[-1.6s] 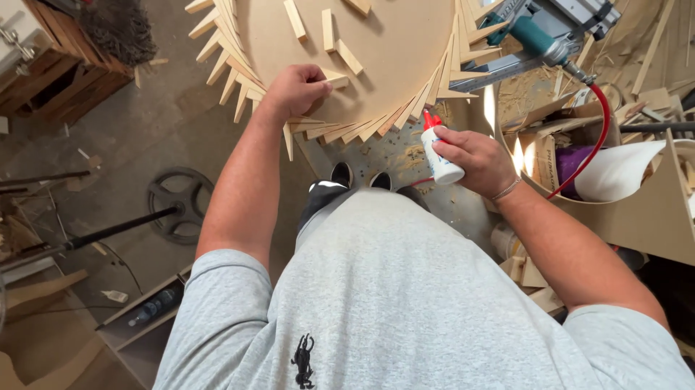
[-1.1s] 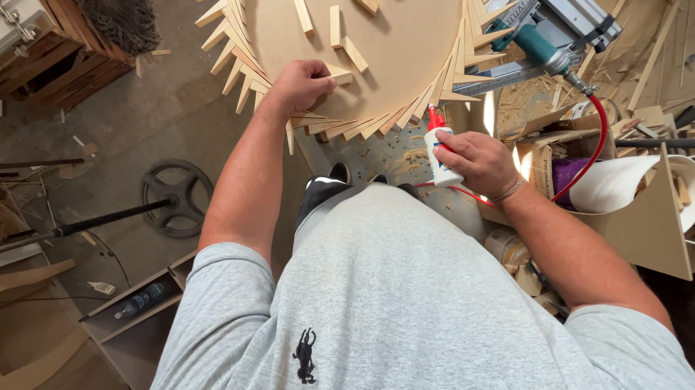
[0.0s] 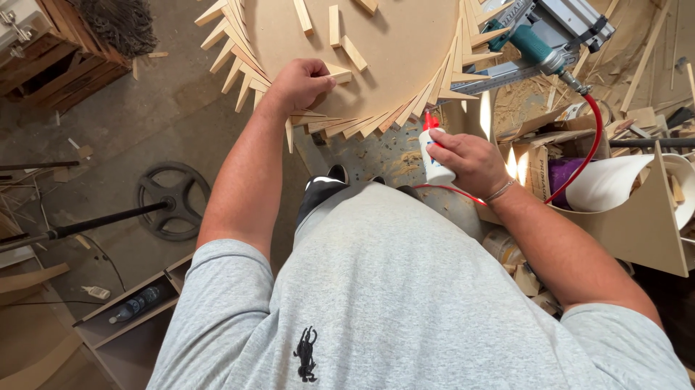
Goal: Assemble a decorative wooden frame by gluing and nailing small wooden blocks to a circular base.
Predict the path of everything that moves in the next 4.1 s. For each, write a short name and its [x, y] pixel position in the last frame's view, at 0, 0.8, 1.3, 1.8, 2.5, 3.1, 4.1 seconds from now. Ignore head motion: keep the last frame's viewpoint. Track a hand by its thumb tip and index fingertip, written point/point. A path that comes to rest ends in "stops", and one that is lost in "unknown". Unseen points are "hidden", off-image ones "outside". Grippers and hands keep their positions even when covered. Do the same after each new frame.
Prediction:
white glue bottle with red cap: [437, 152] [438, 152] [381, 180] [366, 163] [349, 165] [354, 165] [351, 160]
small pointed wooden wedge: [336, 74] [334, 74] [329, 77] [323, 77] stops
left hand: [332, 82]/[325, 87] [332, 83]/[326, 87] [326, 84]/[320, 89] [319, 85]/[313, 89] stops
right hand: [429, 167]/[430, 149] [433, 164]/[434, 146] [391, 183]/[381, 175] [378, 170]/[373, 156] [361, 178]/[359, 162] [367, 172]/[363, 159] [361, 172]/[359, 156]

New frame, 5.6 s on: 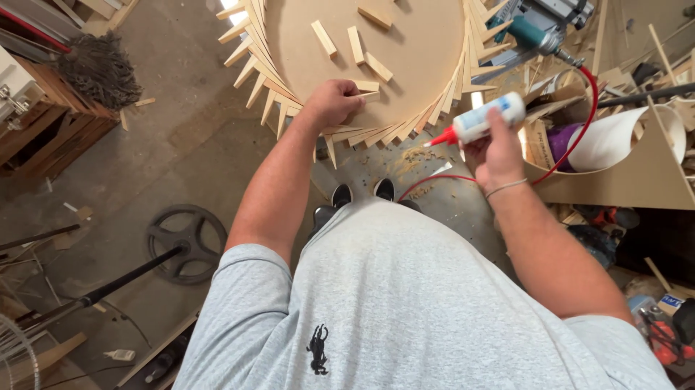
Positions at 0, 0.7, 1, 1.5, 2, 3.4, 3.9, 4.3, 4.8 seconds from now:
white glue bottle with red cap: [484, 119] [439, 41] [419, 57] stops
small pointed wooden wedge: [364, 95] [359, 98] [360, 95] [360, 95] [360, 94] [361, 95] [389, 113] [445, 135] [469, 121]
left hand: [365, 106]/[361, 107] [360, 105]/[353, 111] [361, 103]/[353, 108] [361, 103]/[357, 104] [361, 104]/[357, 106] [358, 106]/[355, 106] [392, 121]/[387, 110] [456, 140]/[456, 129] [464, 124]/[467, 110]
right hand: [488, 109]/[487, 115] [407, 69]/[413, 55] [392, 106]/[388, 90] [421, 148]/[414, 123] [412, 170]/[418, 133] [422, 161]/[444, 124] [443, 155]/[439, 174] [460, 138]/[444, 132] [483, 124]/[469, 116]

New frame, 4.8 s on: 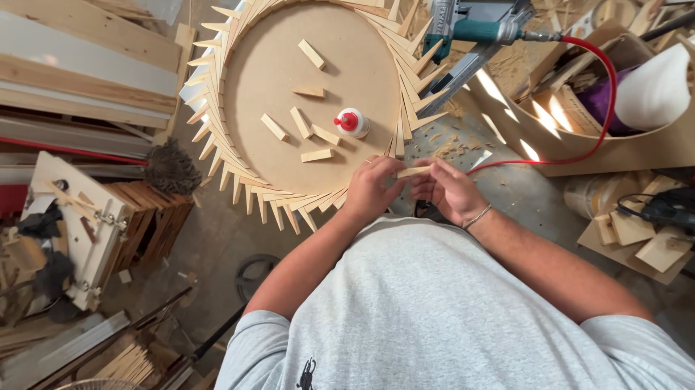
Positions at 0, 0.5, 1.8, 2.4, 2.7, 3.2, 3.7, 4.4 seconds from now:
small pointed wooden wedge: [414, 171] [425, 145] [421, 140] stops
teal pneumatic nail gun with red hose: [476, 29] [476, 29] [476, 29] [476, 29] [476, 29] [476, 29] [473, 27] [537, 90]
left hand: [407, 179]/[404, 165] [408, 165]/[387, 136] [408, 142]/[392, 138] stops
right hand: [431, 169]/[419, 161] [428, 140]/[427, 143] [406, 140]/[405, 145] [415, 138]/[410, 146] [439, 128]/[407, 145] [486, 77]/[486, 101] [464, 31]/[465, 14] [514, 107]/[529, 90]

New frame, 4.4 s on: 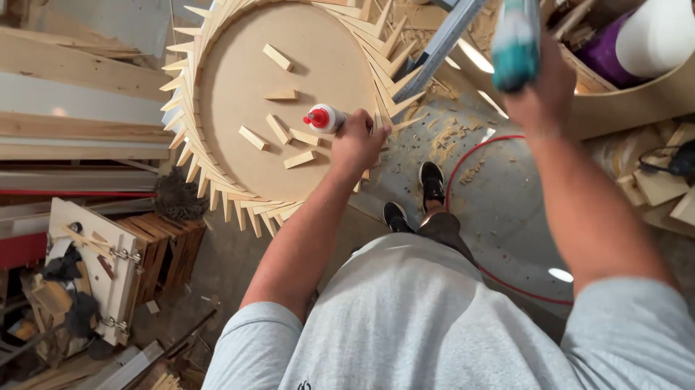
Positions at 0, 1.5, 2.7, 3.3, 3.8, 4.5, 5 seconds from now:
teal pneumatic nail gun with red hose: [521, 49] [418, 196] [416, 196] [460, 186] [518, 41] outside outside
right hand: [499, 73]/[513, 50] [408, 198]/[415, 181] [414, 195]/[418, 175] [443, 196]/[455, 185] [506, 68]/[521, 44] outside [432, 2]/outside

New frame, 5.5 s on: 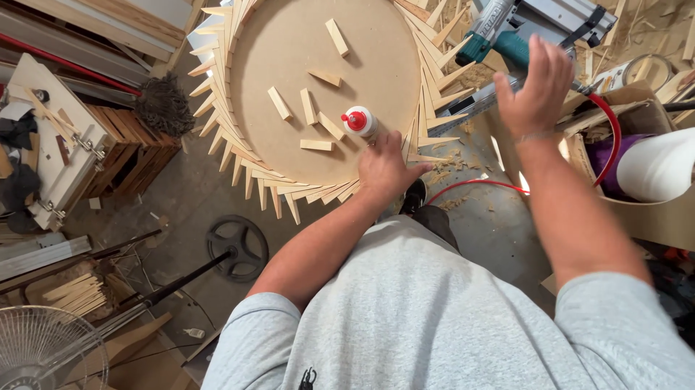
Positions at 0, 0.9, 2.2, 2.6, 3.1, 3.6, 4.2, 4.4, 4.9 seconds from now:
left hand: [429, 165]/[396, 144] [315, 208]/[303, 225] [295, 241]/[295, 193] [294, 241]/[293, 194] [293, 240]/[293, 194] [293, 241]/[293, 195] [309, 248]/[305, 202] [315, 250]/[315, 198] [349, 198]/[343, 179]
right hand: [500, 70]/[531, 41] [417, 153]/[440, 155] [409, 184]/[412, 165] [409, 181]/[405, 167] [411, 180]/[408, 164] [419, 183]/[421, 178] [417, 167]/[418, 156] [421, 153]/[417, 161] [407, 157]/[408, 153]

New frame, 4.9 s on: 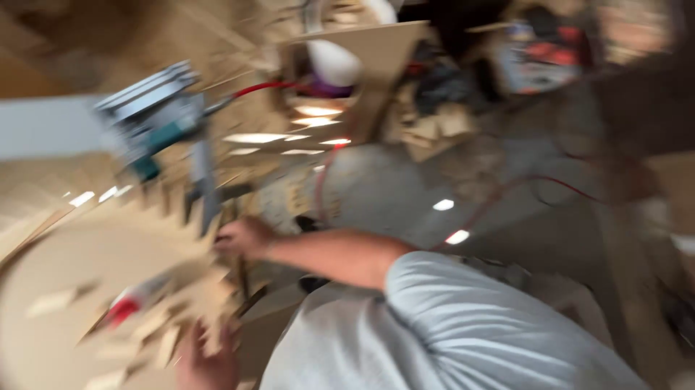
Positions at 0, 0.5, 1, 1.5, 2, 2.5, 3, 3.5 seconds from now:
left hand: [223, 320]/[200, 320] [223, 298]/[205, 296] [226, 300]/[202, 291] [177, 352]/[178, 361] outside [219, 331]/[223, 328] [457, 230]/[452, 237] [643, 158]/[629, 162]
right hand: [211, 247]/[215, 242] [216, 244]/[223, 242] [217, 237]/[216, 236] [239, 201]/[260, 208] [240, 180]/[256, 176] [468, 250]/[480, 253] [499, 258]/[505, 266] [617, 224]/[618, 234]

